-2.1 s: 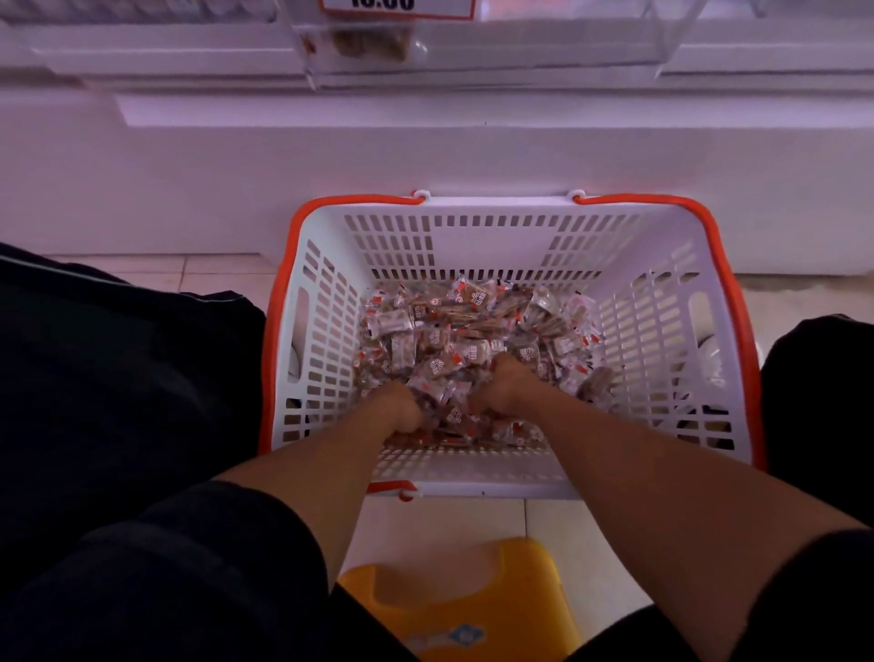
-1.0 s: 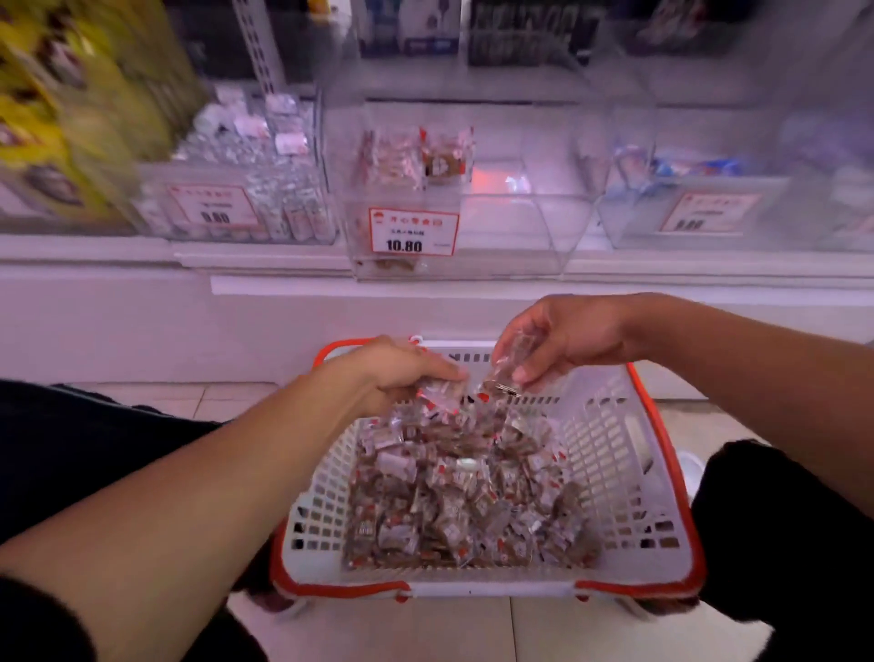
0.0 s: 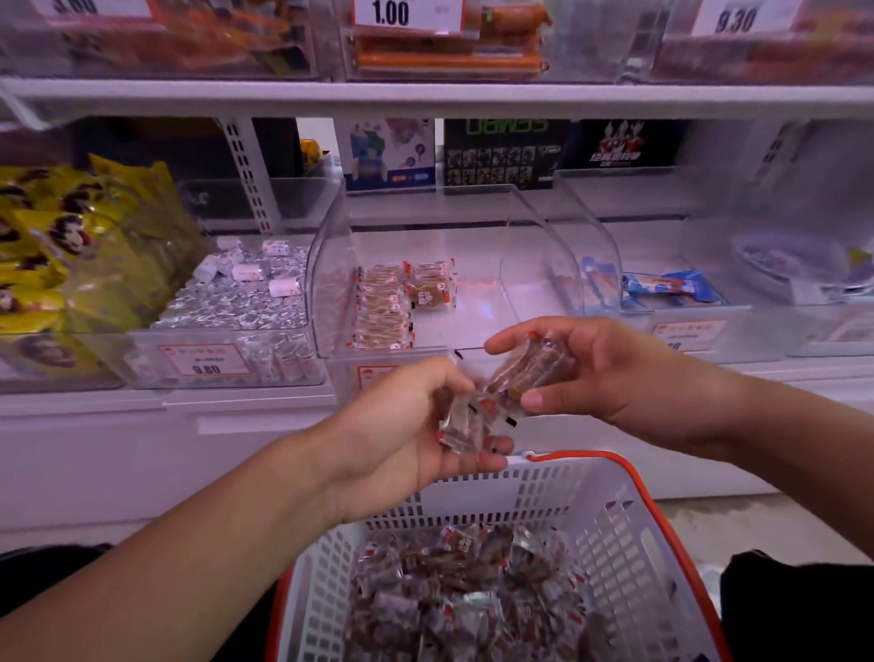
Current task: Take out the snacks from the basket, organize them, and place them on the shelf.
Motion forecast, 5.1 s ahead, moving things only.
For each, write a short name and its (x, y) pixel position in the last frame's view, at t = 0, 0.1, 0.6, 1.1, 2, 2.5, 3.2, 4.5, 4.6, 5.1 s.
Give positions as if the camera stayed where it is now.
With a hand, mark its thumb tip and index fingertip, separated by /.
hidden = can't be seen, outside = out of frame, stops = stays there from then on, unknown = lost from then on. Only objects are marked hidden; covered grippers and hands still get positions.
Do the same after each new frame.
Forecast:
bunch of clear-wrapped brown snacks: (501, 392) (499, 394) (496, 406) (473, 409) (460, 408) (435, 293) (425, 301) hidden hidden hidden
left hand: (474, 394)/(511, 397) (476, 416)/(509, 397) (501, 378)/(518, 399) (521, 432)/(531, 435) (485, 493)/(473, 446) (348, 329)/(313, 358) (322, 331)/(316, 355) (439, 642)/(386, 584) (421, 630)/(382, 578) (421, 597)/(409, 600)
right hand: (523, 405)/(491, 352) (529, 403)/(492, 356) (536, 421)/(493, 371) (499, 426)/(457, 352) (474, 439)/(447, 376) (439, 310)/(454, 294) (436, 317)/(446, 307) outside/(495, 588) outside/(481, 591) (457, 645)/(473, 633)

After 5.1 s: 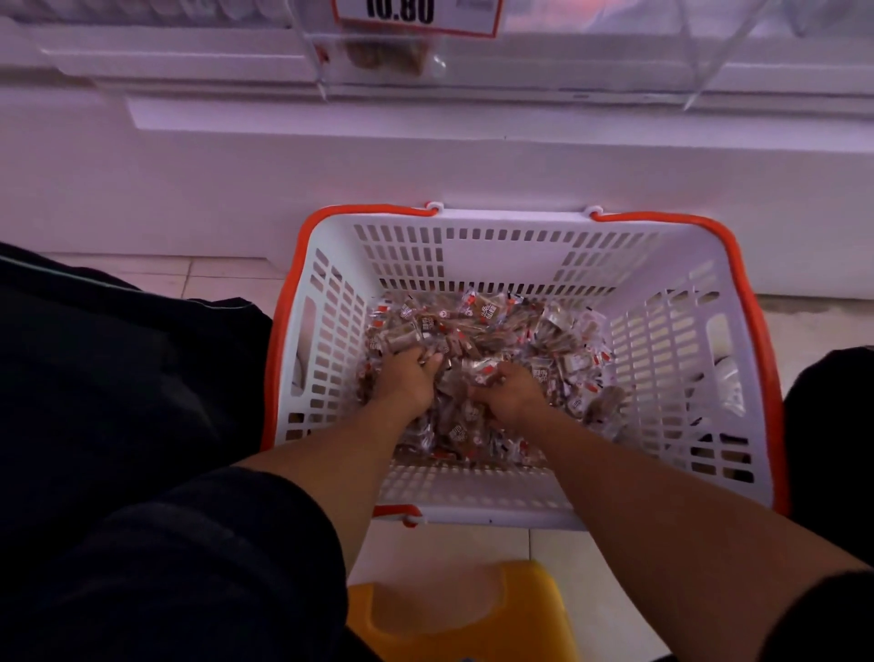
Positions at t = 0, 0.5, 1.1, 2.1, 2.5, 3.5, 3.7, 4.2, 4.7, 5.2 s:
bunch of clear-wrapped brown snacks: hidden (472, 367) (652, 0) outside outside hidden hidden outside outside hidden
left hand: (436, 353)/(423, 355) (437, 357)/(407, 336) outside/(609, 79) outside (580, 94)/outside unknown
right hand: (468, 396)/(486, 389) (498, 383)/(507, 381) (665, 66)/(660, 7) outside outside unknown

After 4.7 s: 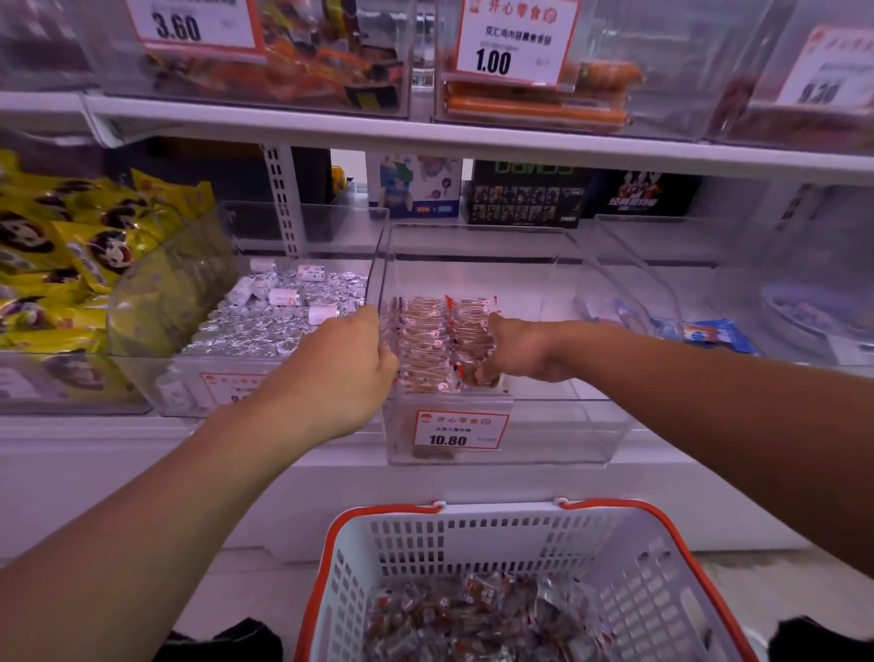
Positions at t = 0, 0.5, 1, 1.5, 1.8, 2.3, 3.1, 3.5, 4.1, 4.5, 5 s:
bunch of clear-wrapped brown snacks: (477, 358) (493, 374) hidden hidden hidden hidden hidden hidden hidden hidden hidden
bunch of clear-wrapped brown snacks: hidden hidden hidden hidden hidden hidden outside (528, 546) (574, 418) (500, 368) (479, 374)
left hand: (384, 336)/(372, 350) (466, 359)/(440, 377) outside outside outside outside outside (539, 480)/(575, 544) (585, 464)/(582, 434) (457, 282)/(462, 290) (473, 305)/(481, 312)
right hand: (484, 383)/(482, 341) (534, 258)/(525, 251) outside outside outside outside outside/(528, 643) (584, 553)/(526, 452) (586, 463)/(556, 410) (495, 382)/(509, 367) (485, 395)/(482, 374)

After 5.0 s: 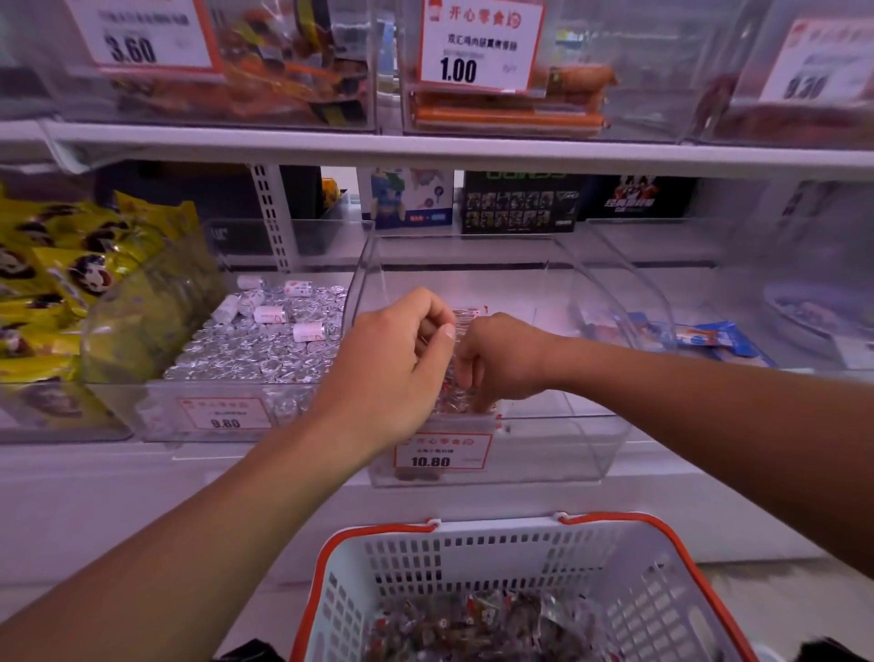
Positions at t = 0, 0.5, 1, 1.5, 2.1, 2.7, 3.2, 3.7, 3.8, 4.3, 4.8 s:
bunch of clear-wrapped brown snacks: hidden hidden hidden hidden outside outside outside (534, 549) (560, 492) (567, 434) (562, 419)
left hand: (449, 321)/(457, 328) (491, 515)/(468, 526) outside outside outside outside outside (508, 531)/(494, 517) (537, 479)/(544, 475) (549, 415)/(564, 400) (527, 395)/(548, 358)
right hand: (471, 411)/(468, 389) (579, 420)/(560, 402) outside outside outside outside outside (573, 540)/(538, 492) (599, 480)/(564, 426) (581, 422)/(579, 377) (555, 439)/(549, 358)

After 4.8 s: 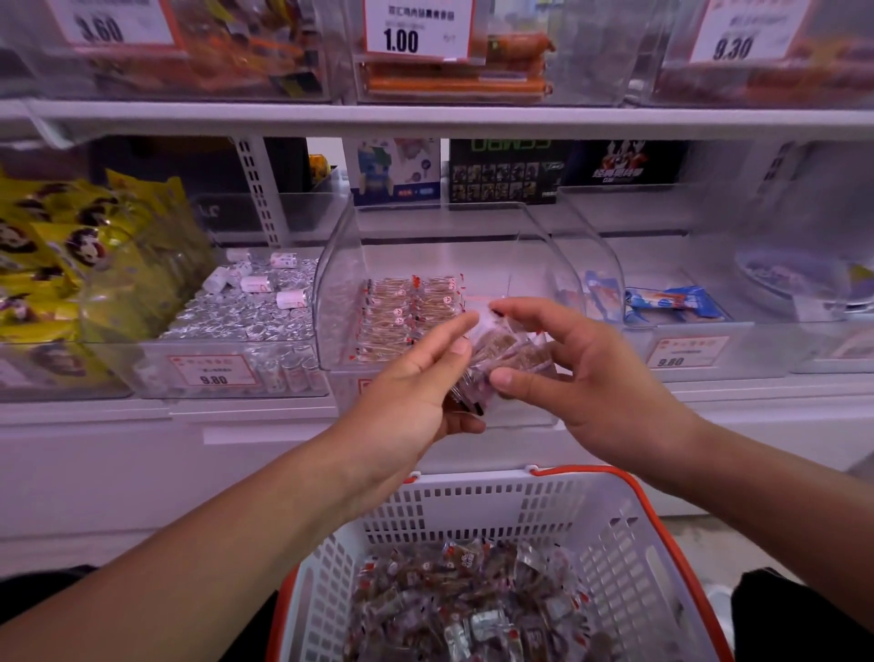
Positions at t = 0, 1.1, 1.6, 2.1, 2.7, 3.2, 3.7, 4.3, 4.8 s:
bunch of clear-wrapped brown snacks: (498, 362) (473, 297) (442, 357) (442, 370) hidden hidden hidden hidden hidden
left hand: (468, 340)/(490, 309) (460, 266)/(468, 268) (414, 354)/(405, 354) (434, 379)/(423, 365) (435, 531)/(409, 535) outside outside outside outside
right hand: (490, 378)/(488, 308) (474, 315)/(471, 288) (449, 371)/(441, 347) (446, 383)/(438, 350) (521, 545)/(519, 549) outside outside outside outside/(494, 661)

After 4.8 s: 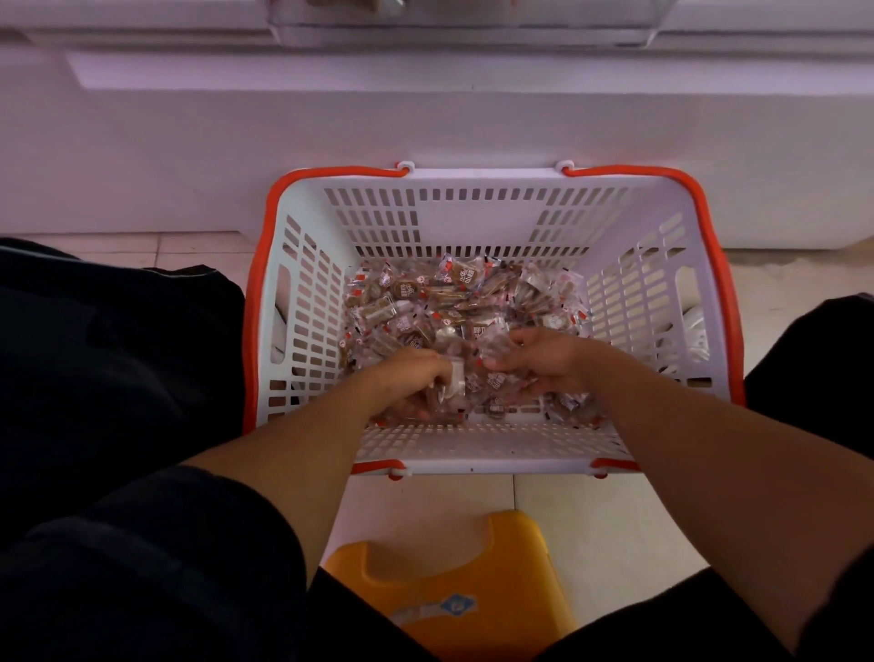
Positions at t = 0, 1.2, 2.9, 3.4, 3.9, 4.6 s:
bunch of clear-wrapped brown snacks: (471, 375) (454, 273) hidden outside outside outside
left hand: (448, 378)/(448, 384) (420, 155)/(505, 256) unknown
right hand: (485, 366)/(485, 359) (497, 282)/(456, 239) unknown

